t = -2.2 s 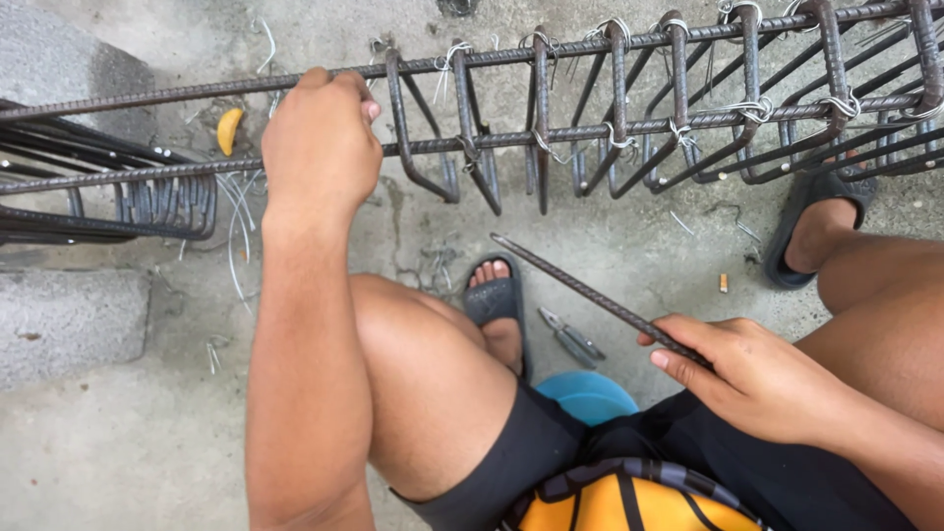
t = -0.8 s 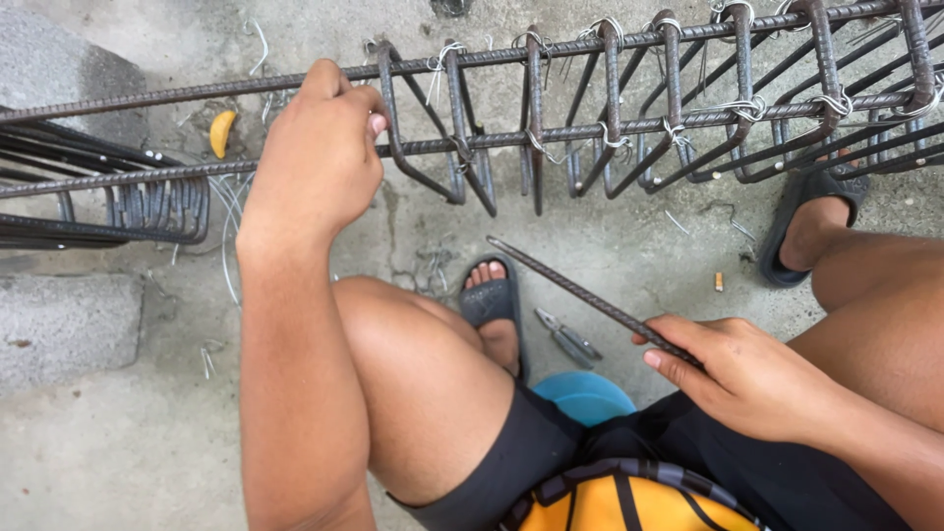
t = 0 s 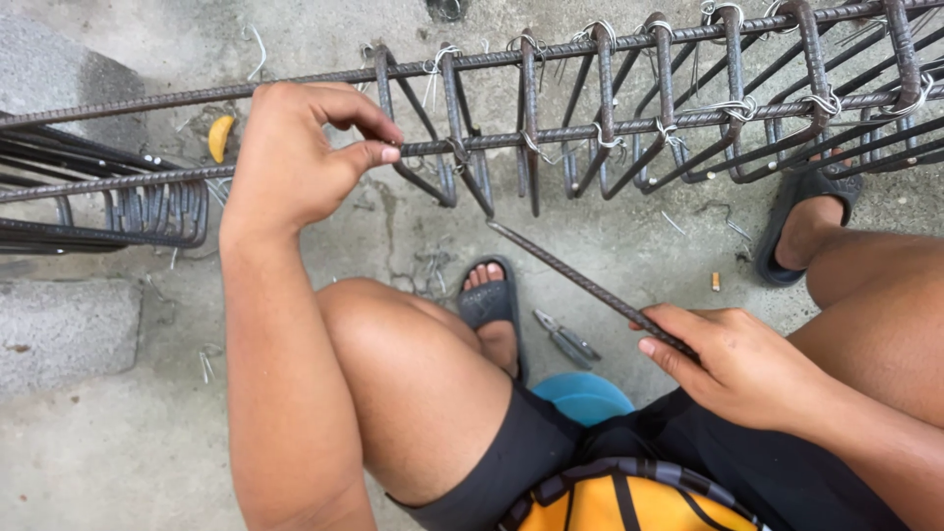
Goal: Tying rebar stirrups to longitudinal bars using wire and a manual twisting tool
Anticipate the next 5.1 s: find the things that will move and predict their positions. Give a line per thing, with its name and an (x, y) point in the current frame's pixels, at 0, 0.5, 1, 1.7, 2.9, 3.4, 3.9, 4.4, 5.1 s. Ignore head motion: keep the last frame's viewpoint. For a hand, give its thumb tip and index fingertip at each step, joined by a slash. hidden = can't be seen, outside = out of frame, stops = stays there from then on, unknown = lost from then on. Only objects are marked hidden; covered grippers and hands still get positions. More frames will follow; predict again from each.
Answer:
hooked rebar twisting tool: (621, 308) (621, 306) (621, 306) (607, 286) (565, 237) (572, 227) (586, 233) (581, 235) (582, 250)
rectangular rebar stirrup: (395, 124) (395, 124) (395, 124) (395, 124) (395, 124) (395, 124) (395, 124) (395, 124) (433, 117)
folded silver tie wire: (363, 96) (358, 100) (358, 101) (376, 154) (379, 164) (392, 167) (407, 172) (407, 181) (437, 179)
left hand: (382, 162)/(394, 137) (382, 202)/(393, 171) (366, 195)/(369, 169) (374, 197)/(378, 197) (391, 203)/(395, 223) (416, 204)/(422, 227) (443, 212)/(431, 235) (394, 169)/(414, 186) (430, 184)/(449, 197)
right hand: (651, 351)/(651, 345) (649, 347)/(645, 339) (648, 348)/(641, 337) (647, 333)/(623, 334) (598, 255)/(608, 299) (593, 242)/(613, 285) (595, 252)/(624, 281) (593, 253)/(616, 282) (586, 262)/(611, 282)

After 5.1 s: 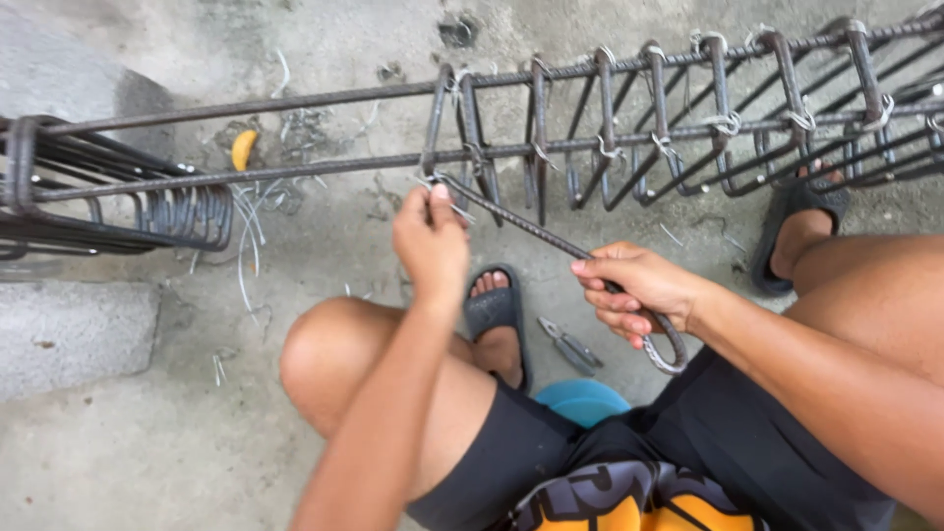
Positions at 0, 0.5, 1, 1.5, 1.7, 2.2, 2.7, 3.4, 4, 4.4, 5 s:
hooked rebar twisting tool: (575, 252) (584, 218) (592, 191) (590, 181) (580, 198) (583, 214) (573, 217) (557, 217) (572, 227) (577, 236) (555, 260)
rectangular rebar stirrup: (440, 133) (439, 142) (445, 136) (452, 115) (457, 117) (442, 119) (441, 112) (438, 117) (446, 119) (444, 120) (417, 128)
folded silver tie wire: (441, 189) (445, 193) (442, 191) (437, 165) (432, 165) (444, 167) (443, 164) (424, 160) (434, 162) (451, 160) (450, 169)
left hand: (435, 193)/(452, 206) (442, 200)/(464, 207) (458, 218)/(455, 201) (401, 167)/(412, 111) (414, 101)/(423, 95) (406, 53)/(423, 64) (392, 60)/(416, 80) (389, 58)/(417, 78) (389, 78)/(416, 95) (397, 111)/(410, 92) (450, 186)/(447, 179)
right hand: (579, 263)/(602, 282) (590, 236)/(618, 257) (601, 222)/(623, 232) (608, 220)/(586, 223) (611, 246)/(568, 216) (611, 258)/(583, 245) (601, 270)/(583, 261) (618, 270)/(610, 241) (621, 290)/(610, 290) (610, 288)/(603, 290) (580, 309)/(575, 310)

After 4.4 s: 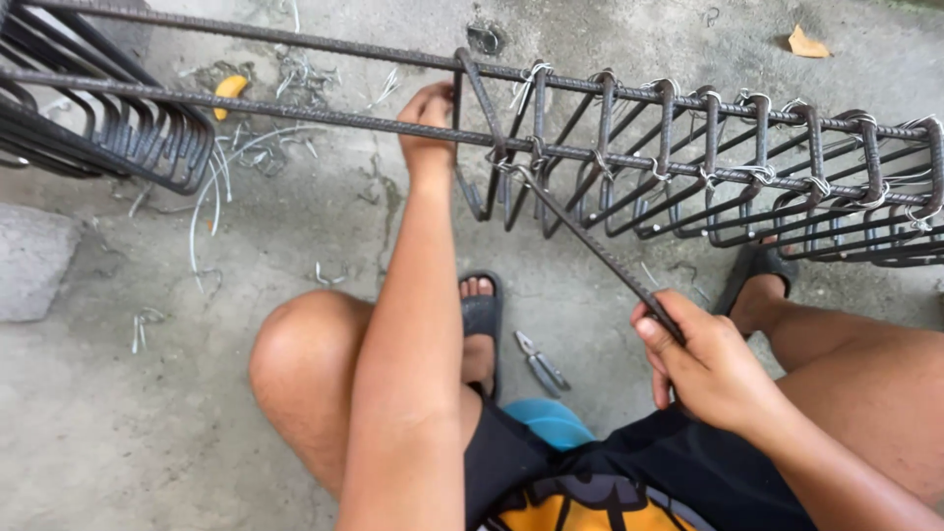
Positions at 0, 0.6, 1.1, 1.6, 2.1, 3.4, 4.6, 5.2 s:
hooked rebar twisting tool: (619, 273) (591, 292) (585, 284) (597, 270) (645, 218) (678, 233) (549, 340) (545, 332)
rectangular rebar stirrup: (479, 125) (462, 127) (465, 125) (481, 121) (491, 120) (505, 116) (492, 125) (495, 123)
folded silver tie wire: (506, 168) (490, 176) (475, 182) (488, 172) (504, 168) (533, 169) (513, 171) (516, 169)
left hand: (434, 103)/(452, 88) (482, 193)/(477, 186) (465, 194)/(462, 191) (497, 194)/(515, 209) (528, 197)/(539, 207) (518, 181)/(484, 45) (506, 184)/(479, 50) (504, 187)/(480, 51)
right hand: (646, 330)/(637, 330) (610, 345)/(602, 345) (617, 319)/(597, 330) (633, 315)/(614, 318) (697, 272)/(724, 264) (746, 279)/(766, 192) (597, 450)/(566, 393) (588, 416)/(555, 363)

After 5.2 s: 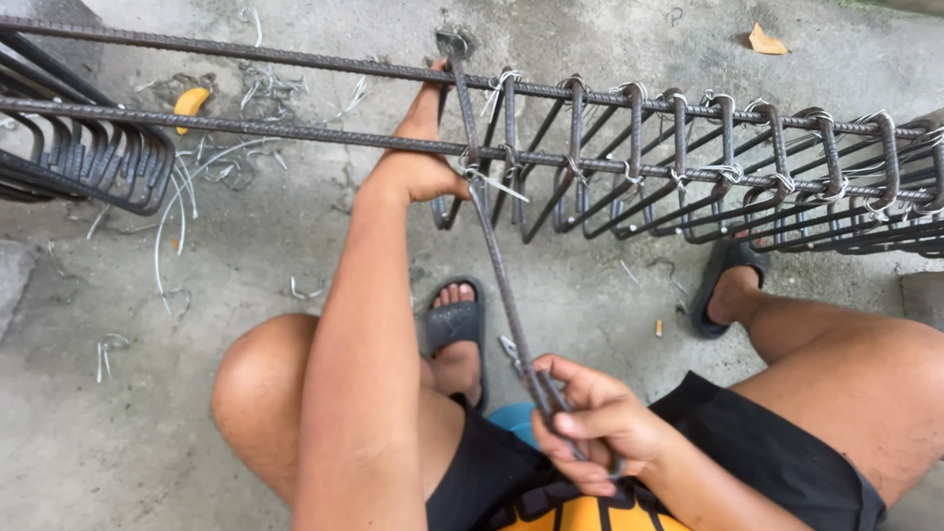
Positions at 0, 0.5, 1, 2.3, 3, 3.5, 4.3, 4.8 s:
hooked rebar twisting tool: (521, 339) (535, 330) (572, 290) (593, 300) (601, 365) (639, 377) (667, 376) (722, 253)
left hand: (475, 195)/(443, 62) (481, 195)/(438, 56) (478, 193)/(443, 55) (460, 194)/(457, 64) (470, 190)/(458, 65) (423, 232)/(411, 223) (451, 143)/(428, 137) (468, 127)/(446, 129)
right hand: (566, 421)/(532, 370) (574, 412)/(545, 359) (596, 352)/(609, 342) (628, 372)/(628, 322) (656, 378)/(625, 348) (661, 398)/(672, 378) (689, 401)/(688, 378) (804, 318)/(762, 319)

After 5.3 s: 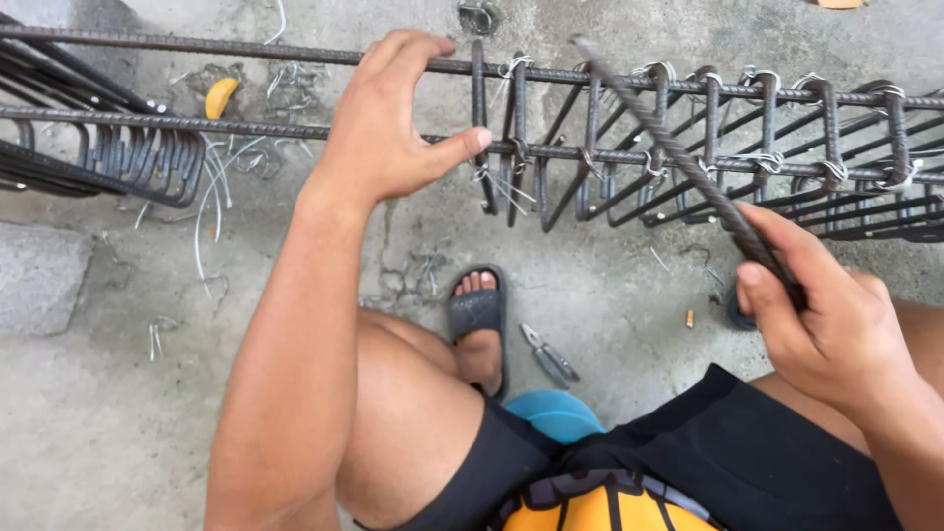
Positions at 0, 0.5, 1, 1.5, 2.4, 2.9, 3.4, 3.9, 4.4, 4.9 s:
hooked rebar twisting tool: (715, 196) (643, 108) (621, 136) (776, 140) (611, 245) (623, 240) (612, 246) (616, 249) (620, 247) (664, 374)
rectangular rebar stirrup: (481, 124) (466, 116) (464, 117) (463, 132) (461, 124) (460, 125) (457, 134) (462, 126) (445, 145) (436, 187)
folded silver tie wire: (494, 180) (494, 180) (494, 180) (494, 180) (473, 188) (466, 184) (453, 183) (457, 177) (439, 180) (438, 185)
left hand: (474, 138)/(454, 56) (474, 137)/(472, 33) (458, 136)/(464, 36) (454, 132)/(408, 166) (492, 220)/(482, 189) (501, 207)/(475, 197) (476, 191)/(466, 193) (473, 187)/(450, 188) (450, 192)/(429, 192) (270, 224)/(273, 219)
right hand: (748, 274)/(748, 214) (694, 175)/(682, 111) (669, 189)/(651, 130) (818, 223)/(802, 213) (688, 306)/(708, 283) (690, 306)/(707, 282) (683, 311)/(701, 287) (681, 311)/(700, 286) (688, 314)/(709, 290) (688, 387)/(718, 373)

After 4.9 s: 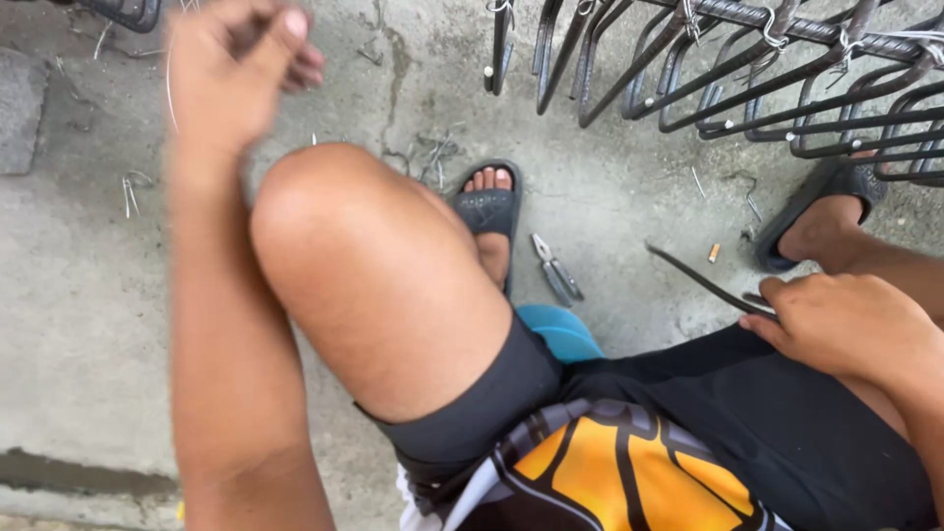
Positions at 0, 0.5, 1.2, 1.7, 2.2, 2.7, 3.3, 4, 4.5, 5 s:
hooked rebar twisting tool: (733, 301) (767, 284) (762, 307) (751, 291) (803, 289) (675, 227) (670, 266) stops
bent silver tie wire piece: hidden hidden (346, 166) (496, 228) (630, 206) (624, 185) (586, 210) (591, 200) hidden hidden
left hand: (307, 55)/(311, 50) (481, 202)/(468, 174) (350, 164)/(332, 143) (432, 218)/(457, 191) (649, 182)/(651, 185) (642, 175)/(639, 168) (605, 198)/(596, 195) (594, 196)/(593, 198) (559, 235)/(537, 235) (626, 219)/(614, 188)
right hand: (757, 318)/(796, 308) (793, 314)/(819, 299) (786, 331)/(810, 317) (777, 311)/(803, 308) (823, 302)/(839, 307) (661, 251)/(658, 260) (641, 238)/(642, 231) (616, 233)/(616, 220) (747, 203)/(743, 186) (657, 171)/(650, 170)

